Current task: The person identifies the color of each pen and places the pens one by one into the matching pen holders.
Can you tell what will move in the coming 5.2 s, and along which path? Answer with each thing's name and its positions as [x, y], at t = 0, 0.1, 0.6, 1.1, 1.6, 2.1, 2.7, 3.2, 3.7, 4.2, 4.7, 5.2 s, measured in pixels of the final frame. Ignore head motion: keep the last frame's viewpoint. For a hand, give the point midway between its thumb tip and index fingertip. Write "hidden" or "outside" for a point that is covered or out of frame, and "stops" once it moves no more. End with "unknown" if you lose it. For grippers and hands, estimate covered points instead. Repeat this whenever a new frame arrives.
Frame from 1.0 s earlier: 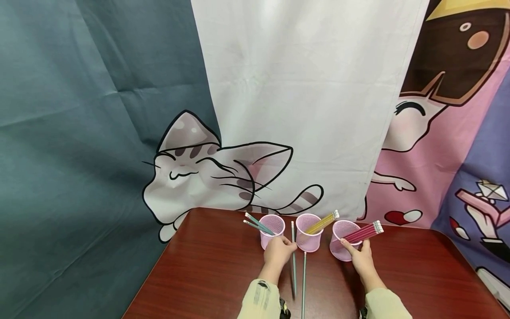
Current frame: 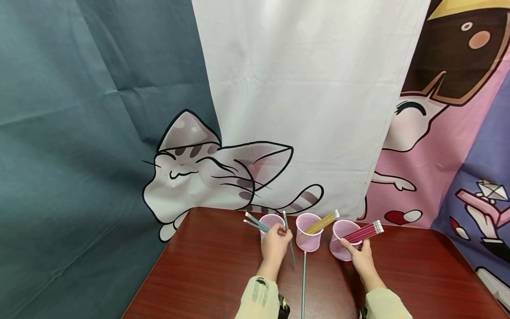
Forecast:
teal pencil: [289, 239] [289, 238] [287, 231] [283, 220] [270, 213] [266, 224] [261, 228] stops
left hand: [288, 234] [288, 233] [286, 228] [281, 216] [265, 207] [263, 223] [262, 231] [261, 236] unknown

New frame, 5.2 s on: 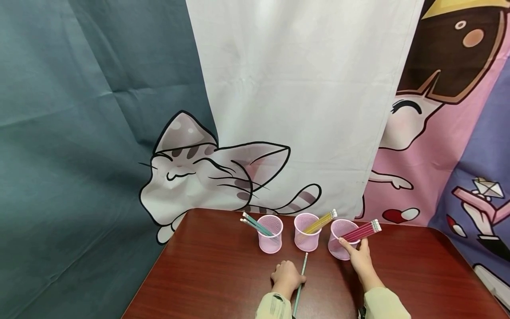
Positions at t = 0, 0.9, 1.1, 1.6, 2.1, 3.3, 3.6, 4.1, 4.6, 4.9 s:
teal pencil: [300, 285] [306, 271] [308, 261] [304, 248] [300, 241] [288, 223] [281, 214] [266, 219] [259, 229] [258, 231]
left hand: [299, 278] [308, 268] [309, 258] [306, 244] [302, 237] [288, 222] [280, 213] [264, 215] [259, 229] [257, 232]

